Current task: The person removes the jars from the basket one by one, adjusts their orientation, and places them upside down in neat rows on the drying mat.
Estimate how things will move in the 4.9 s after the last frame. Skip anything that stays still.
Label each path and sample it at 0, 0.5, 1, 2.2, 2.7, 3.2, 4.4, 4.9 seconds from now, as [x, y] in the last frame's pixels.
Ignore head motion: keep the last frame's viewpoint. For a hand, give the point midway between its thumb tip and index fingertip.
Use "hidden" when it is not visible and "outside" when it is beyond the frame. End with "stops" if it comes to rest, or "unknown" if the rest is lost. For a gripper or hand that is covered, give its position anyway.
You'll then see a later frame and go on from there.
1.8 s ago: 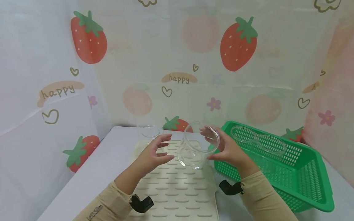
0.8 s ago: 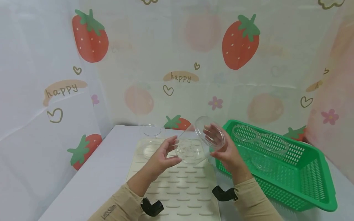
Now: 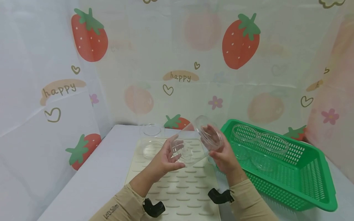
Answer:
clear plastic jar: [196, 141] [193, 141] [189, 141] [190, 152] [187, 156] [186, 158] [187, 155] [184, 145]
left hand: [179, 146] [176, 143] [173, 141] [175, 147] [175, 148] [176, 150] [168, 143] [161, 138]
right hand: [204, 136] [204, 136] [203, 136] [197, 136] [188, 149] [185, 154] [188, 147] [184, 140]

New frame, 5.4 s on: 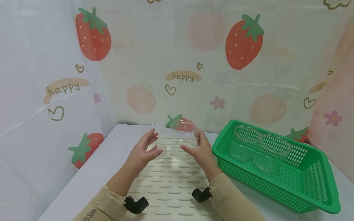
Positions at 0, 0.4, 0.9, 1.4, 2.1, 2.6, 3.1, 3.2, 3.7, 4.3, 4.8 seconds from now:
left hand: [158, 137] [155, 137] [155, 138] [155, 139] [156, 139] [156, 139] [158, 135] [158, 135] [165, 128] [175, 120] [195, 121]
right hand: [186, 135] [186, 133] [190, 134] [190, 136] [191, 133] [192, 126] [198, 119] [201, 118] [219, 111] [244, 117] [267, 121]

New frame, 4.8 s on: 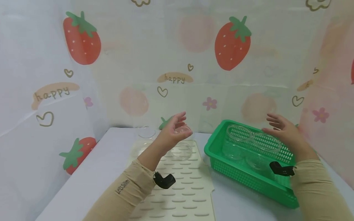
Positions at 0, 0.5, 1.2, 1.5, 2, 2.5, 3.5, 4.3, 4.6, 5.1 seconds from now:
clear plastic jar: [262, 152] [262, 152] [262, 152] [262, 152] [259, 151] [257, 150] [261, 146] [260, 128] [254, 122] [238, 120]
left hand: [186, 122] [203, 132] [205, 137] [205, 137] [204, 137] [202, 138] [200, 138] [194, 136] [190, 135] [184, 134]
right hand: [256, 120] [267, 129] [265, 139] [262, 144] [258, 141] [256, 136] [259, 131] [258, 119] [252, 114] [237, 115]

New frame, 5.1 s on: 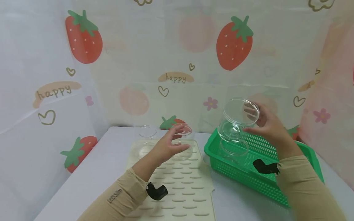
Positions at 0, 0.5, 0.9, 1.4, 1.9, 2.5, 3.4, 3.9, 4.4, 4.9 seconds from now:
clear plastic jar: [238, 120] [215, 132] [203, 138] [197, 142] [194, 142] [191, 142] [186, 141] [184, 141] [185, 144] [185, 152]
left hand: [184, 133] [173, 135] [169, 139] [171, 144] [173, 147] [173, 147] [168, 144] [167, 142] [164, 142] [169, 147]
right hand: [238, 115] [217, 125] [206, 132] [202, 135] [201, 135] [199, 135] [199, 136] [196, 137] [203, 129] [189, 138]

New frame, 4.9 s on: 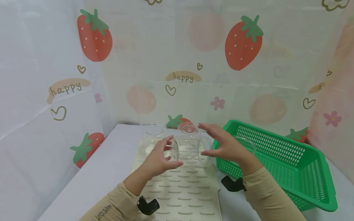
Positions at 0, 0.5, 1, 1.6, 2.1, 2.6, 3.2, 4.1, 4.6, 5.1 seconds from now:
clear plastic jar: [191, 151] [191, 154] [192, 155] [190, 152] [183, 147] [169, 151] [155, 159] [151, 169] stops
left hand: [176, 146] [178, 147] [179, 149] [174, 144] [165, 139] [151, 136] [139, 137] [135, 137] unknown
right hand: [196, 137] [187, 149] [187, 152] [188, 145] [184, 141] [174, 144] [159, 148] [155, 159] [156, 159] [161, 152]

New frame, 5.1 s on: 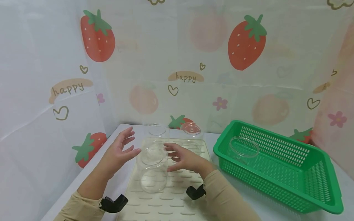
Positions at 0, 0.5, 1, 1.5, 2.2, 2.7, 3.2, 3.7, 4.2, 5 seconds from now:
clear plastic jar: [243, 155] [243, 155] [243, 155] [243, 155] [243, 155] [243, 155] [243, 154] [240, 154] [236, 153] [235, 152]
left hand: [138, 137] [148, 133] [169, 129] [189, 131] [204, 139] [205, 142] stops
right hand: [164, 153] [175, 140] [198, 128] [230, 124] [248, 129] [247, 137] [245, 142] [240, 143] [236, 141] [234, 142]

